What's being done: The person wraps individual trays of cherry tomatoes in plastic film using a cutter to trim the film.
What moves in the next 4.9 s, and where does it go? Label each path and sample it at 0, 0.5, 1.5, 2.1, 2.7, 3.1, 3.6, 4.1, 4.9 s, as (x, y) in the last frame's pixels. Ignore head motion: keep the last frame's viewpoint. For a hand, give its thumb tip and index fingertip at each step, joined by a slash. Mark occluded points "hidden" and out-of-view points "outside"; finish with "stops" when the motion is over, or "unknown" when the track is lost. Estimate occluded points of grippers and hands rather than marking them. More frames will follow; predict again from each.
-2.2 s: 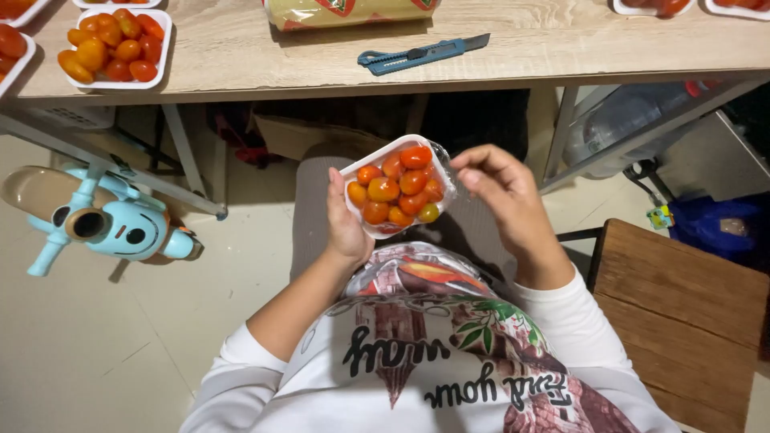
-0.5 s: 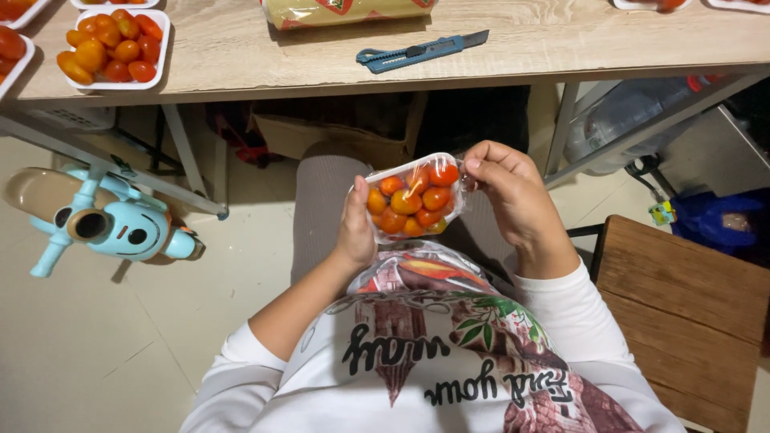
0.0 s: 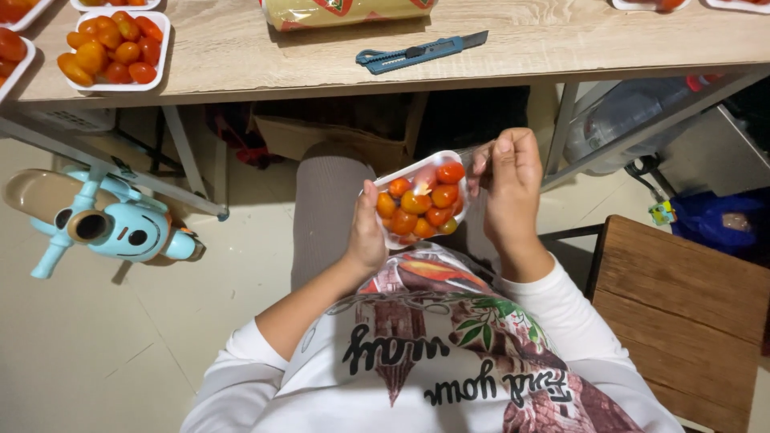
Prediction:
film-wrapped white tray of cherry tomatoes: (420, 201) (425, 207) (421, 208) (381, 168) (384, 180) (513, 83) outside outside outside
left hand: (370, 181)/(417, 183) (367, 171)/(426, 172) (370, 168)/(403, 179) (310, 148)/(360, 140) (311, 160)/(358, 139) (365, 182)/(390, 183) (356, 171)/(384, 176) (342, 169)/(375, 175) (346, 180)/(372, 182)
right hand: (507, 135)/(495, 143) (500, 131)/(493, 144) (434, 164)/(425, 170) (500, 159)/(505, 128) (442, 170)/(415, 168) (566, 76)/(539, 65) outside outside outside

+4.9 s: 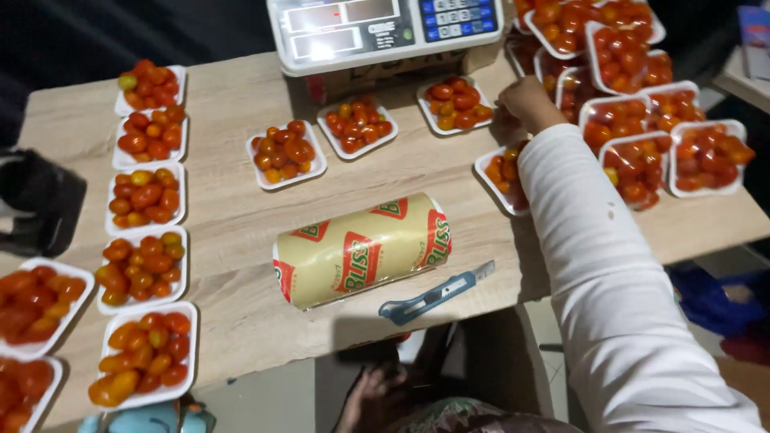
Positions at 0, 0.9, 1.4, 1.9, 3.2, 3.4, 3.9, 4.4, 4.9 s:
white tray of cherry tomatoes: (456, 105) (460, 100) (494, 122) (495, 294) (498, 295) (535, 283) (599, 291) (602, 287) (641, 298)
yellow Bliss plastic film roll: (362, 250) (362, 250) (362, 250) (362, 250) (362, 250) (362, 250) (343, 243) stops
blue utility cutter: (436, 295) (436, 295) (436, 295) (436, 295) (436, 295) (436, 295) (436, 295) (442, 290) (473, 224)
left hand: (366, 369)/(392, 363) (331, 419)/(341, 396) (407, 366)/(439, 358) (419, 292)/(466, 277) (423, 334)/(397, 299) (325, 323)/(270, 298) (283, 278)/(281, 263) (394, 323)/(420, 309) (476, 284)/(488, 247)
right hand: (497, 100)/(502, 100) (517, 116)/(491, 103) (534, 110)/(525, 109) (539, 268)/(527, 261) (547, 270)/(515, 274) (587, 272)/(556, 261) (655, 290)/(615, 274) (660, 290)/(619, 270) (702, 305)/(658, 283)

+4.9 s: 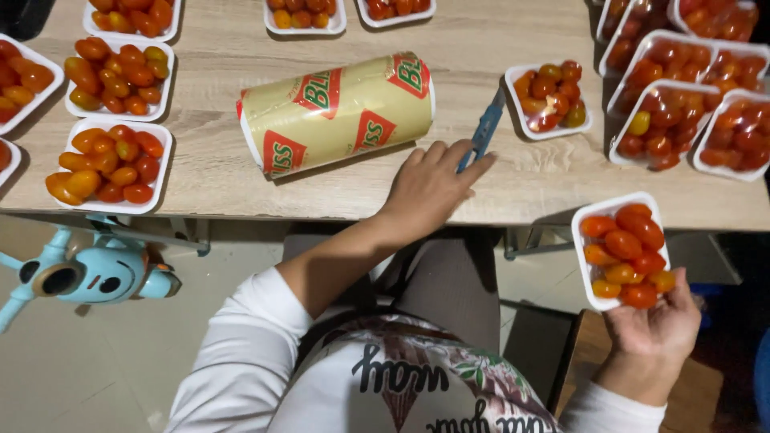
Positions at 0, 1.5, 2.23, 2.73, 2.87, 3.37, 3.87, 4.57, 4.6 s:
white tray of cherry tomatoes: (623, 251) (552, 206) (380, 60) (382, 56) (367, 47) (367, 89) (367, 136) (369, 124) (369, 124)
yellow Bliss plastic film roll: (337, 114) (346, 155) (355, 164) (374, 150) (382, 153) (401, 156) (370, 170) stops
blue utility cutter: (485, 129) (473, 160) stops
left hand: (467, 195)/(493, 154) (360, 137)/(365, 150) (382, 132)/(388, 139) (415, 77)/(432, 63) (421, 55)/(445, 45) outside outside outside outside
right hand: (679, 270)/(645, 244) (610, 210)/(578, 197) (435, 27)/(414, 14) (424, 34)/(405, 28) (420, 38)/(408, 35) (407, 63)/(388, 60) (398, 80)/(375, 74) outside/(393, 59) outside/(394, 57)

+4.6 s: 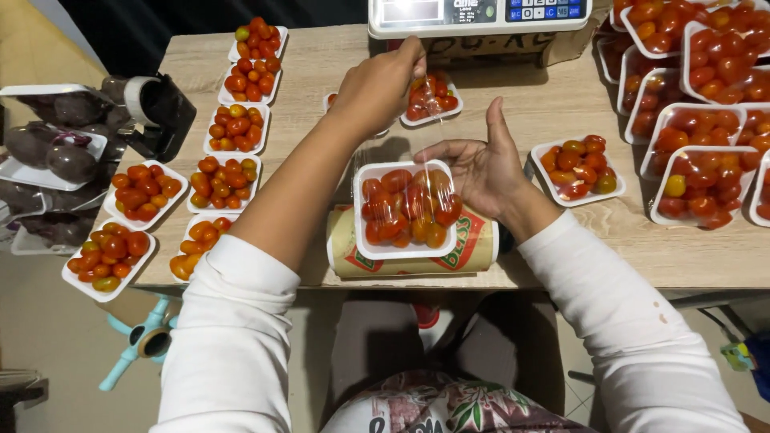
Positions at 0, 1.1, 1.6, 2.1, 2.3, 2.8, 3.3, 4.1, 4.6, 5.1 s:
white tray of cherry tomatoes: (407, 209) (407, 211) (405, 206) (404, 200) (405, 200) (405, 199) (409, 196) (411, 195) (413, 190) (413, 164)
left hand: (396, 85)/(413, 75) (365, 148)/(371, 182) (335, 129)/(340, 132) (350, 120)/(355, 134) (372, 120)/(358, 108) (379, 120)/(368, 106) (378, 152)/(362, 136) (381, 167)/(395, 165) (371, 146)/(381, 165) (361, 113)/(407, 131)
right hand: (496, 101)/(424, 157) (444, 147)/(424, 160) (442, 146)/(423, 159) (444, 138)/(425, 151) (442, 138)/(426, 149) (447, 135)/(432, 147) (442, 160)/(438, 146) (444, 162)/(442, 177) (447, 156)/(444, 175) (461, 119)/(468, 142)

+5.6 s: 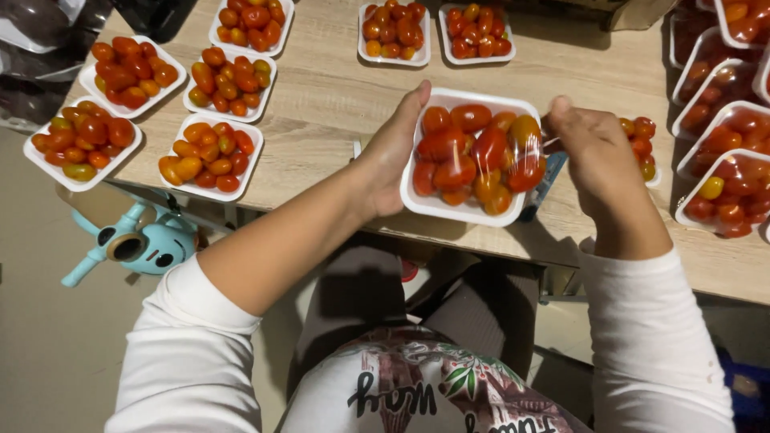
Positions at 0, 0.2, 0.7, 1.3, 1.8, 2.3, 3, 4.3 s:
white tray of cherry tomatoes: (473, 156) (472, 182) (448, 235) (441, 237) (435, 257) (433, 253) (442, 249) (436, 258)
yellow Bliss plastic film roll: (443, 198) (443, 198) (445, 159) stops
blue utility cutter: (545, 180) (545, 180) (545, 180) (545, 180) (545, 180) (545, 180) (545, 180) (560, 211)
left hand: (427, 81)/(472, 119) (430, 105)/(461, 149) (413, 169)/(440, 201) (402, 182)/(445, 202) (412, 190)/(430, 226) (409, 201)/(407, 226) (415, 190)/(445, 208) (418, 202)/(444, 209)
right hand: (559, 99)/(538, 134) (561, 130)/(543, 133) (532, 134)/(527, 125) (561, 237)/(506, 245) (528, 204)/(458, 193) (486, 196)/(449, 212) (486, 195)/(459, 221) (570, 233)/(573, 215)

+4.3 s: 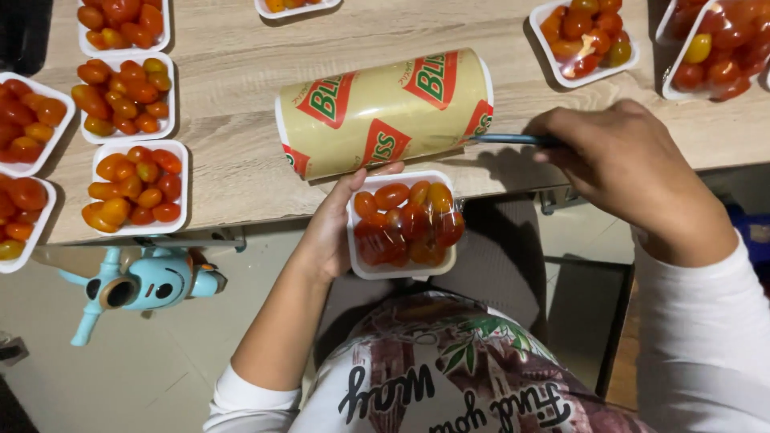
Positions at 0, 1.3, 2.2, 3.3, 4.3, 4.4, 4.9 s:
white tray of cherry tomatoes: (404, 225) (378, 236) (381, 253) (398, 271) (403, 236) (394, 230) (367, 227)
blue utility cutter: (517, 140) (488, 158) (354, 129) (489, 155) stops
left hand: (365, 172)/(400, 168) (340, 175)/(389, 185) (344, 184)/(390, 207) (348, 228)/(392, 222) (336, 207)/(403, 201) (323, 208)/(389, 196) (291, 202)/(367, 187)
right hand: (539, 157)/(538, 135) (528, 120)/(488, 133) (346, 138)/(345, 151) (443, 208)/(408, 215) (498, 173)/(475, 151) (510, 174)/(501, 156) (444, 248)/(441, 230)

